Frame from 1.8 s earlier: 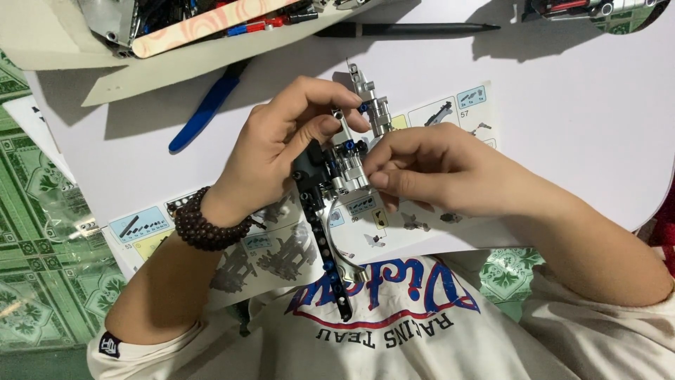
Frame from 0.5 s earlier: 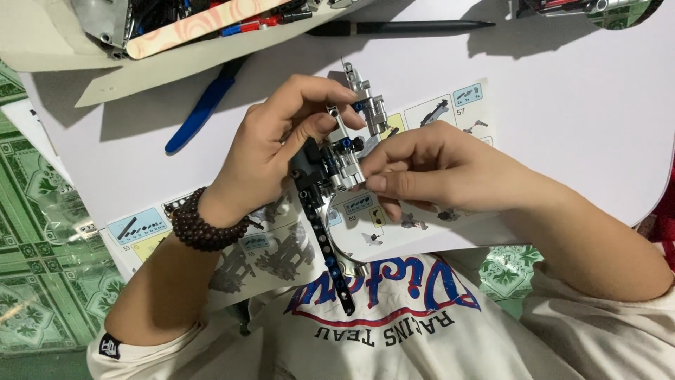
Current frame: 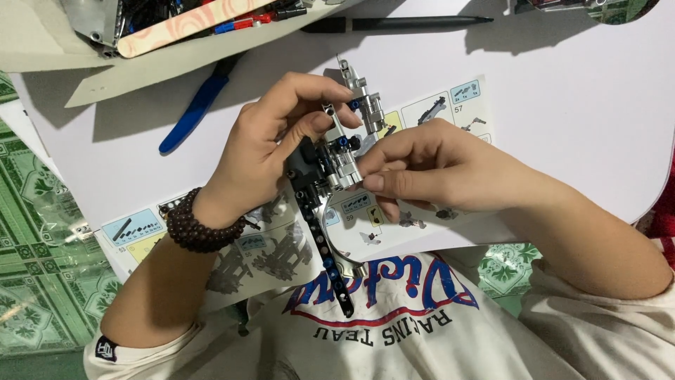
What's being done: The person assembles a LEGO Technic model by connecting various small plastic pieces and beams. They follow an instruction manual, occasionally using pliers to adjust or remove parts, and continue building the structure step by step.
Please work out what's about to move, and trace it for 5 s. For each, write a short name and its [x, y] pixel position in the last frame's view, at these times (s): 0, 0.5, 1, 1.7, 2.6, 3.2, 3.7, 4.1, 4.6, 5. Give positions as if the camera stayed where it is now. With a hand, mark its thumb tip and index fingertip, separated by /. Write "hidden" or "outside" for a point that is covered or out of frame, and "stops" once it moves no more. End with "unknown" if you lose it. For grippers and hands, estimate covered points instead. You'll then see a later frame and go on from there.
black and silver LEGO assembly with long beam: [322, 196] [322, 196] [322, 196] [321, 197] [319, 89] [327, 83] [363, 76] stops
small silver LEGO assembly with blue pin: [363, 99] [363, 99] [363, 99] [363, 99] [363, 99] [354, 111] [342, 163] [340, 177] [348, 208] [359, 194]
left hand: [323, 115]/[346, 97] [323, 113]/[346, 95] [326, 115]/[346, 97] [327, 117]/[347, 96] [222, 67]/[214, 61] [257, 91]/[244, 81] [288, 112]/[286, 95] [343, 191]/[349, 185] [363, 226]/[346, 236] [357, 222]/[337, 230]
right hand: [369, 185]/[360, 201] [368, 184]/[361, 201] [369, 186]/[354, 199] [370, 186]/[361, 201] [444, 115]/[445, 99] [365, 126]/[374, 112] [391, 164]/[374, 149] [361, 195]/[360, 164] [370, 228]/[388, 213] [373, 223]/[390, 215]

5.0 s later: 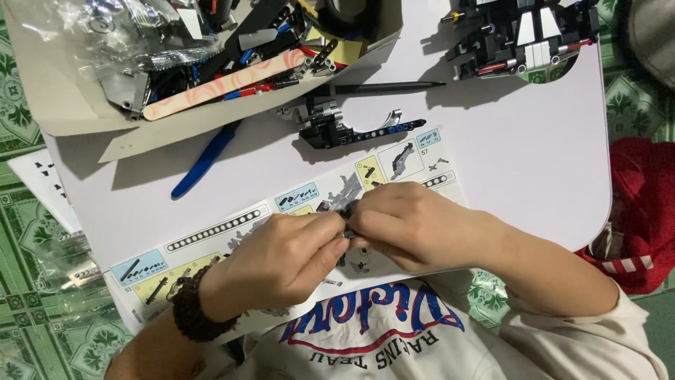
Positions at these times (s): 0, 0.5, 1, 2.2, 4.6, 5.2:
small silver LEGO assembly with blue pin: [346, 224] [340, 237] [334, 224] [332, 253] [331, 201] [364, 196]
instruction manual: [295, 239] [295, 239] [295, 239] [295, 239] [284, 247] [369, 208]
left hand: [344, 246]/[327, 254] [335, 256]/[318, 264] [331, 243]/[318, 253] [327, 250]/[298, 271] [260, 318]/[228, 283] [378, 268]/[333, 201]
right hand: [356, 244]/[370, 239] [349, 257]/[362, 257] [344, 240]/[348, 238] [341, 251]/[346, 253] [357, 193]/[331, 180] [373, 204]/[354, 194]

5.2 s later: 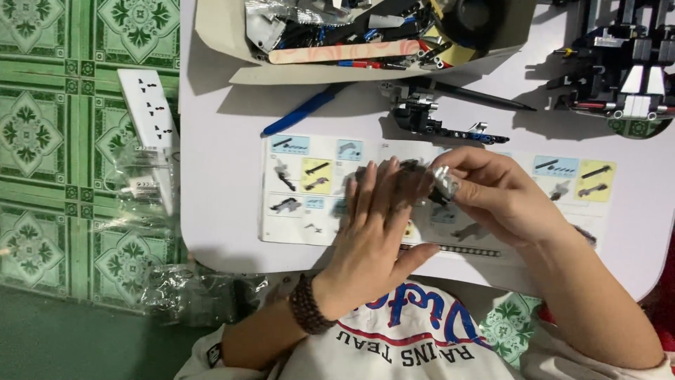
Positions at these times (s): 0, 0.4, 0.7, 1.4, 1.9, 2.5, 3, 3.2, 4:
small silver LEGO assembly with blue pin: [435, 183] [432, 159] [429, 159] [430, 163] [424, 165] [433, 161] [428, 163] [427, 165] [433, 164]
blue-handled pliers: [310, 106] [331, 90] [322, 98] [293, 111] [318, 158] [351, 185] [355, 191] [356, 192] [335, 197]
left hand: [432, 246]/[412, 174] [329, 109]/[310, 101] [319, 116]/[306, 116] [285, 119]/[302, 110] [343, 164]/[349, 127] [364, 189]/[366, 157] [366, 195]/[368, 166] [364, 202]/[369, 168] [355, 204]/[357, 182]
right hand: [450, 186]/[433, 174] [430, 183]/[423, 166] [421, 179]/[416, 156] [420, 178]/[421, 156] [428, 193]/[428, 115] [446, 173]/[435, 110] [439, 175]/[427, 116] [440, 179]/[426, 118] [443, 173]/[430, 116]

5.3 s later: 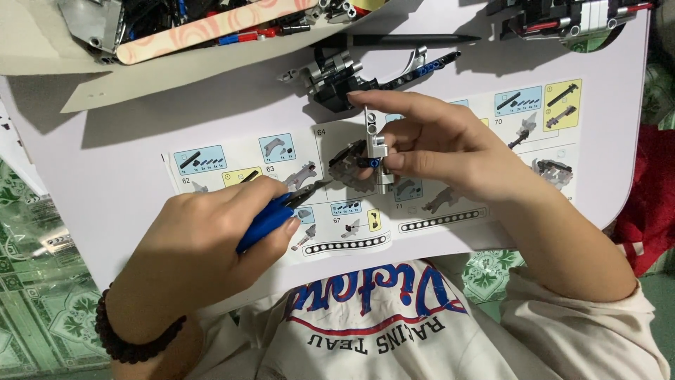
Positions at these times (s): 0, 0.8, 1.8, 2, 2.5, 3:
small silver LEGO assembly with blue pin: [374, 155] [369, 158] [360, 156] stops
blue-handled pliers: [276, 212] [282, 209] [285, 205] [286, 205] [286, 206] [254, 143]
left hand: [290, 228]/[285, 201] [292, 221]/[288, 199] [301, 215]/[291, 198] [302, 214]/[290, 197] [300, 216]/[290, 196] [280, 155]/[237, 105]
right hand: [390, 160]/[356, 100] [385, 177]/[351, 106] [378, 181]/[346, 106] [378, 179]/[345, 108] [376, 180]/[343, 108] [375, 176]/[344, 120]

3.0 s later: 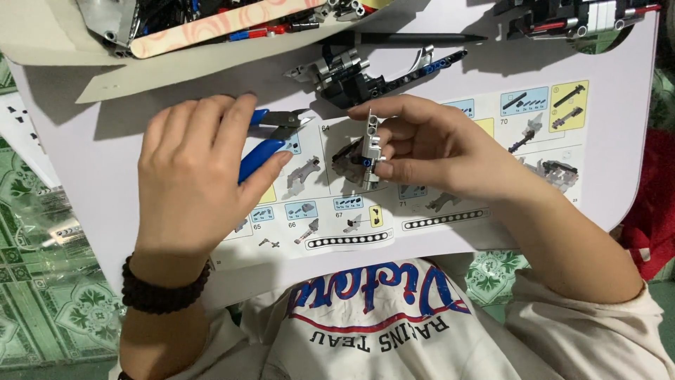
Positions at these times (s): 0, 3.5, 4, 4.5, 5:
small silver LEGO assembly with blue pin: [370, 154] [623, 42] [476, 125] [474, 122] [425, 184]
blue-handled pliers: [264, 137] [251, 113] stops
right hand: [382, 172]/[353, 116] [609, 69]/outside [491, 135]/[462, 107] [491, 133]/[468, 106] [454, 206]/[417, 162]

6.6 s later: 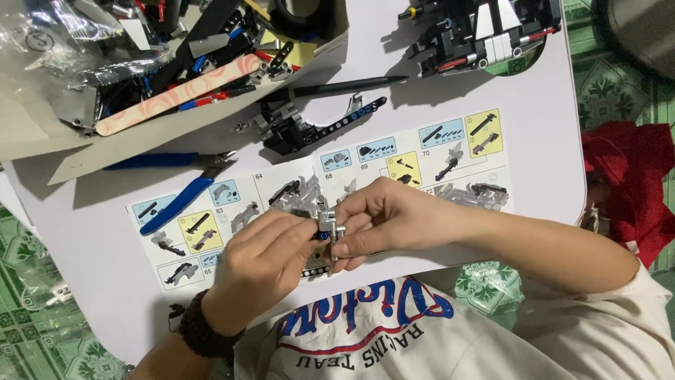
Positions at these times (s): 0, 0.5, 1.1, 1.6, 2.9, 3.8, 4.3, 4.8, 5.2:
small silver LEGO assembly with blue pin: [327, 228] [291, 222] [233, 167] [237, 163] stops
clear plastic parts bag: [69, 47] [69, 47] [69, 47] [69, 47] outside [12, 7] outside outside [69, 19]
left hand: [311, 232]/[317, 229] [278, 219]/[276, 218] [230, 176]/[217, 166] [218, 174]/[212, 160] outside [295, 187]/[318, 170] [98, 45]/[113, 12] [16, 4]/outside [114, 113]/[76, 125]
right hand: [339, 254]/[348, 251] [359, 218]/[347, 204] [366, 219]/[342, 167] [372, 216]/[347, 170] [376, 205]/[351, 170] [387, 219]/[358, 187] [355, 214]/[348, 199] [350, 214]/[345, 199] [361, 214]/[346, 199]

